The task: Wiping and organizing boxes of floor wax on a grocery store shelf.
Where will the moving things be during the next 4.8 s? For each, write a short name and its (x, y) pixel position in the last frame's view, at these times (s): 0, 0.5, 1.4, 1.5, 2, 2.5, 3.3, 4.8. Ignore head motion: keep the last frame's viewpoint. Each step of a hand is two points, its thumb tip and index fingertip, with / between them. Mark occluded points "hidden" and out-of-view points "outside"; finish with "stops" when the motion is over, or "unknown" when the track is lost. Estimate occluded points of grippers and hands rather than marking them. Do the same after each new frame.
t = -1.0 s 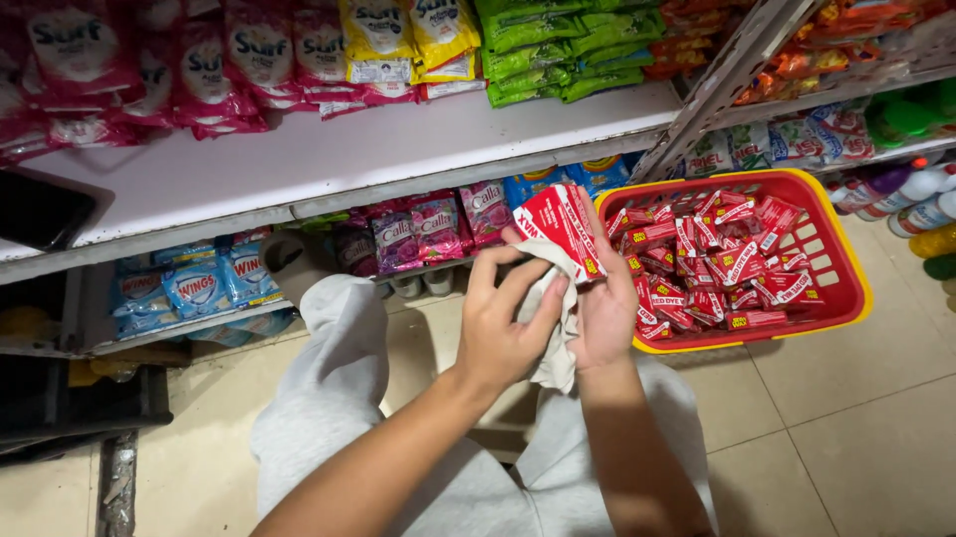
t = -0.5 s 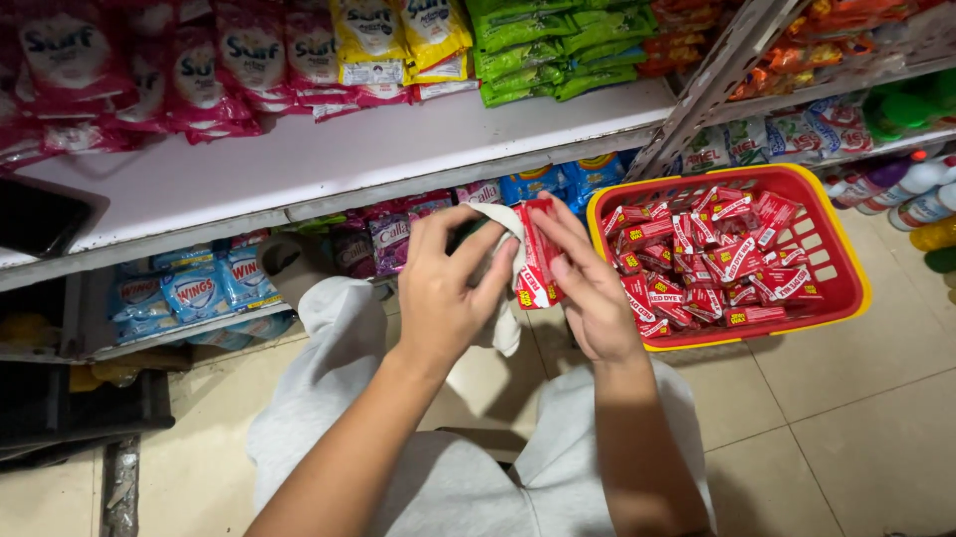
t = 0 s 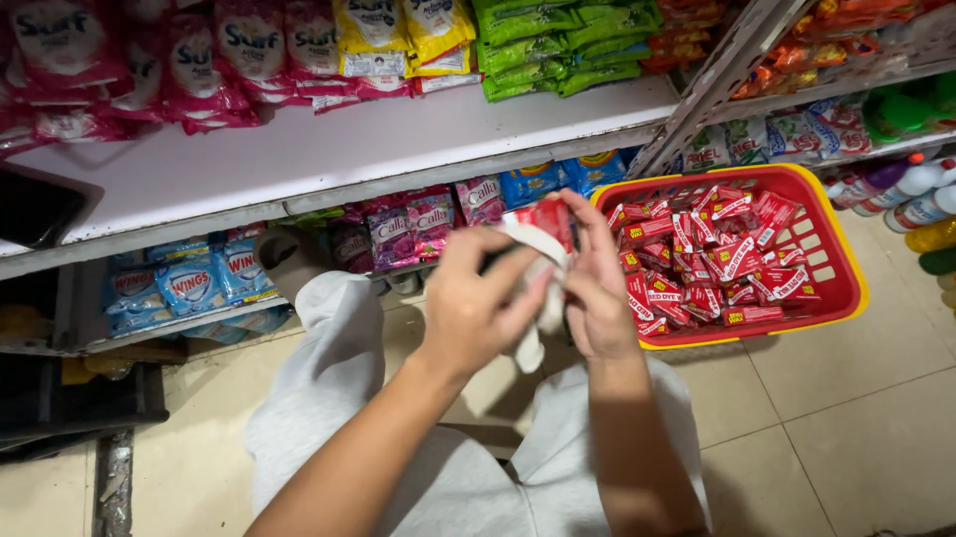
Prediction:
stack of red floor wax boxes: (544, 228) (557, 225) (547, 256) (556, 265) (540, 254) (564, 269) (559, 235) (550, 227)
white wiping cloth: (536, 295) (540, 307) (492, 283) (512, 288) (483, 273) (518, 287) (500, 292) (508, 255)
left hand: (545, 271)/(538, 249) (558, 283)/(549, 262) (511, 240)/(507, 218) (529, 259)/(526, 235) (496, 227)/(493, 212) (533, 253)/(534, 233) (495, 227)/(494, 215) (536, 246)/(529, 235)
right hand: (556, 274)/(566, 196) (560, 258)/(607, 187) (516, 273)/(545, 232) (516, 273)/(544, 240) (520, 268)/(548, 249) (520, 265)/(546, 246) (561, 243)/(593, 207) (566, 253)/(547, 248)

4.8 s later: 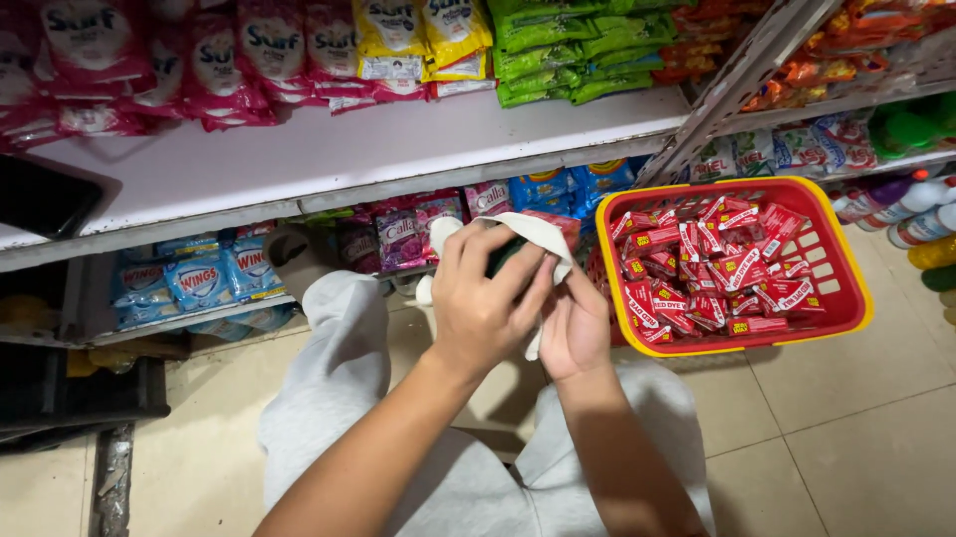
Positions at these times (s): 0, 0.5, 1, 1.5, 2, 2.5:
stack of red floor wax boxes: (562, 234) (551, 237) (575, 227) (560, 231) (546, 214) outside
white wiping cloth: (523, 261) (499, 269) (521, 297) (498, 336) (493, 335) (514, 320)
left hand: (551, 253)/(545, 242) (497, 224)/(492, 214) (519, 244)/(518, 232) (533, 265)/(542, 227) (516, 238)/(533, 216) (521, 247)/(549, 220)
right hand: (577, 260)/(559, 255) (586, 263)/(570, 225) (593, 260)/(592, 217) (546, 276)/(625, 192) (548, 280)/(565, 244) (741, 12)/outside

